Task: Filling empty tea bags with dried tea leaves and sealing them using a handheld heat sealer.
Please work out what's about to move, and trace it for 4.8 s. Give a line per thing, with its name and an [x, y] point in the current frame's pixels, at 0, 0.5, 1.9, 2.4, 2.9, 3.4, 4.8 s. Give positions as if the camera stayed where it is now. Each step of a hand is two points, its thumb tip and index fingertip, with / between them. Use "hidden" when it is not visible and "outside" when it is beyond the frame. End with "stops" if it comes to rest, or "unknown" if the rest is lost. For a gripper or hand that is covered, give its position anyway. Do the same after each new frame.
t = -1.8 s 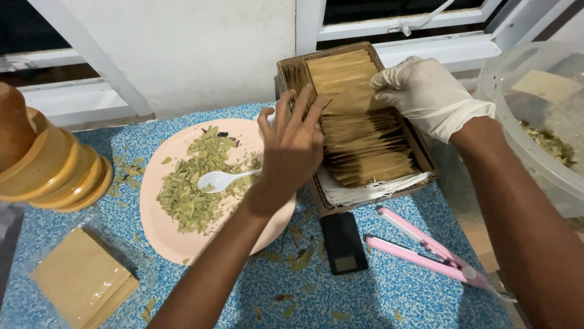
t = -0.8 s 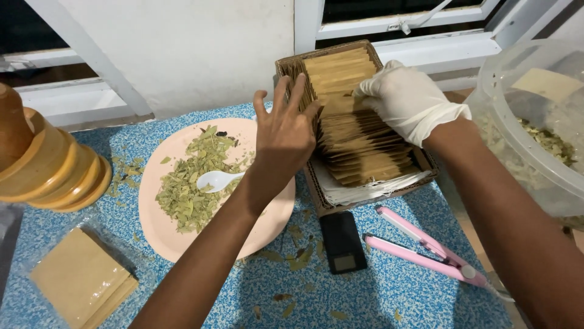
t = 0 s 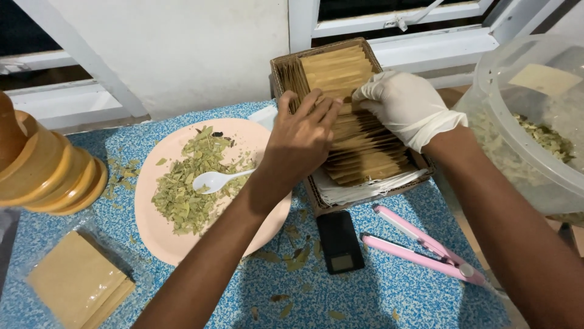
white filled tea bag: hidden hidden hidden hidden hidden [344, 198] [303, 172]
left hand: [329, 126]/[339, 110] [331, 132]/[334, 117] [331, 178]/[324, 187] [326, 185]/[313, 196] [327, 194]/[313, 197] [327, 184]/[328, 190] [296, 173]/[288, 178]
right hand: [359, 105]/[355, 100] [366, 115]/[363, 112] [351, 178]/[347, 178] [345, 200]/[341, 193] [345, 198]/[341, 192] [347, 190]/[341, 186] [316, 168]/[307, 160]

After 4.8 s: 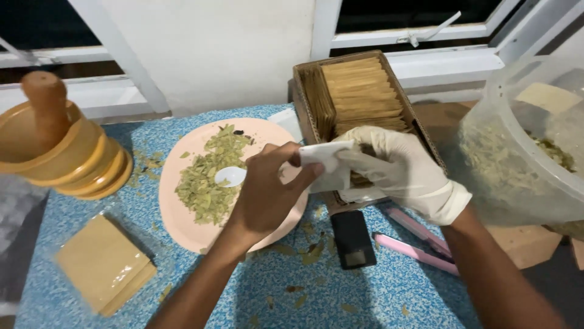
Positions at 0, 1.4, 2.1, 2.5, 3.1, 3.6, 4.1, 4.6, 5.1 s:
white filled tea bag: [327, 166] [261, 225] [263, 227] [260, 225] [263, 224] [264, 220] [263, 227] [266, 237] [260, 232]
left hand: [320, 167]/[311, 172] [263, 235]/[252, 223] [266, 243]/[262, 213] [263, 237]/[258, 213] [262, 238]/[258, 216] [257, 228]/[251, 203] [253, 224]/[252, 219] [251, 222]/[257, 230] [251, 221]/[256, 219]
right hand: [340, 163]/[331, 156] [266, 227]/[261, 216] [269, 240]/[267, 227] [262, 232]/[269, 214] [272, 227]/[279, 221] [268, 226]/[267, 220] [258, 231]/[258, 218] [262, 228]/[263, 220] [257, 232]/[262, 223]

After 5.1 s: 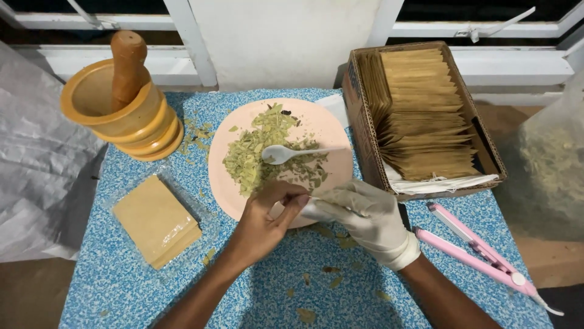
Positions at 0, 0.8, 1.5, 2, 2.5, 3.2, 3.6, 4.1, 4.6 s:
white filled tea bag: [313, 209] [332, 211] [321, 221] [321, 216] [312, 213] [317, 202] [317, 201] [322, 213] [317, 211]
left hand: [303, 197]/[308, 196] [311, 213]/[311, 214] [321, 222]/[315, 186] [312, 213]/[310, 196] [311, 203]/[308, 195] [304, 197]/[301, 192] [306, 198]/[303, 192] [311, 208]/[310, 200] [313, 204]/[311, 194]
right hand: [312, 208]/[317, 200] [332, 189]/[338, 186] [314, 210]/[314, 204] [313, 208]/[316, 199] [317, 213]/[317, 187] [321, 198]/[322, 190] [321, 198]/[320, 180] [324, 201]/[318, 185] [321, 201]/[321, 207]

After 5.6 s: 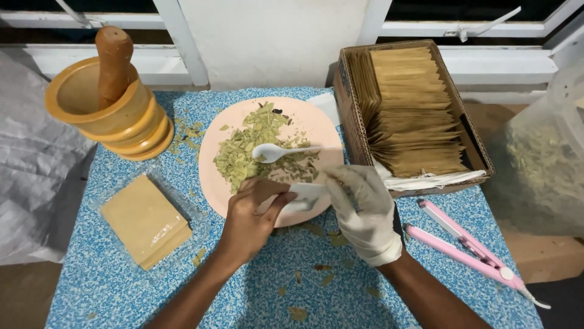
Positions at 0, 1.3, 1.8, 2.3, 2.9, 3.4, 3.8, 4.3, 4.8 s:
white filled tea bag: [306, 197] [303, 189] [308, 193] [312, 198] [313, 200] [307, 190] [310, 199] [310, 205] [308, 210]
pink handheld heat sealer: [466, 250] [466, 250] [450, 240] [459, 245] [394, 216] [336, 188] [340, 198] [332, 207] [331, 208]
left hand: [291, 196]/[289, 188] [288, 191]/[285, 183] [292, 199]/[289, 187] [295, 203]/[292, 192] [297, 203]/[293, 193] [293, 198]/[289, 189] [296, 205]/[295, 197] [296, 211]/[298, 201] [294, 211]/[297, 200]
right hand: [323, 179]/[325, 173] [366, 193]/[367, 174] [428, 256]/[455, 206] [436, 251]/[443, 218] [370, 238]/[379, 201] [315, 215]/[337, 151] [322, 223]/[342, 171] [311, 230]/[323, 183] [311, 224]/[342, 209]

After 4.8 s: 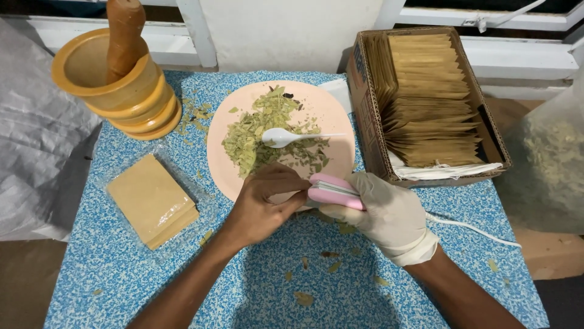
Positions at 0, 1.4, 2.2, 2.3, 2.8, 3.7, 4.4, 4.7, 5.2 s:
right hand: [323, 210]/[355, 196] [324, 207]/[361, 203] [331, 198]/[353, 200] [330, 199]/[353, 199] [334, 195]/[356, 198] [331, 195]/[359, 200] [331, 193]/[358, 198] [333, 196]/[362, 200] [335, 197]/[360, 200]

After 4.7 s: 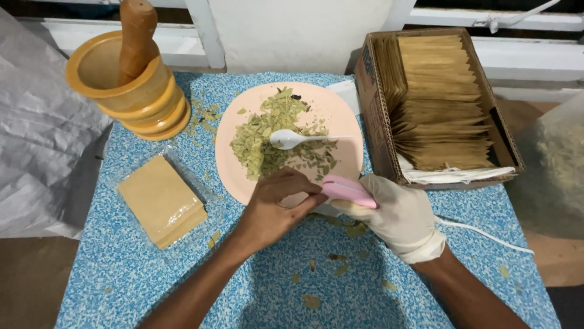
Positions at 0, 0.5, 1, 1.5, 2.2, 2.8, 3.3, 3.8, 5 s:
left hand: [320, 198]/[322, 195] [319, 198]/[321, 195] [318, 199]/[320, 196] [318, 198]/[321, 197] [319, 193]/[324, 190] [321, 197]/[322, 193] [320, 199]/[322, 182] [319, 198]/[321, 188] [323, 206]/[323, 193]

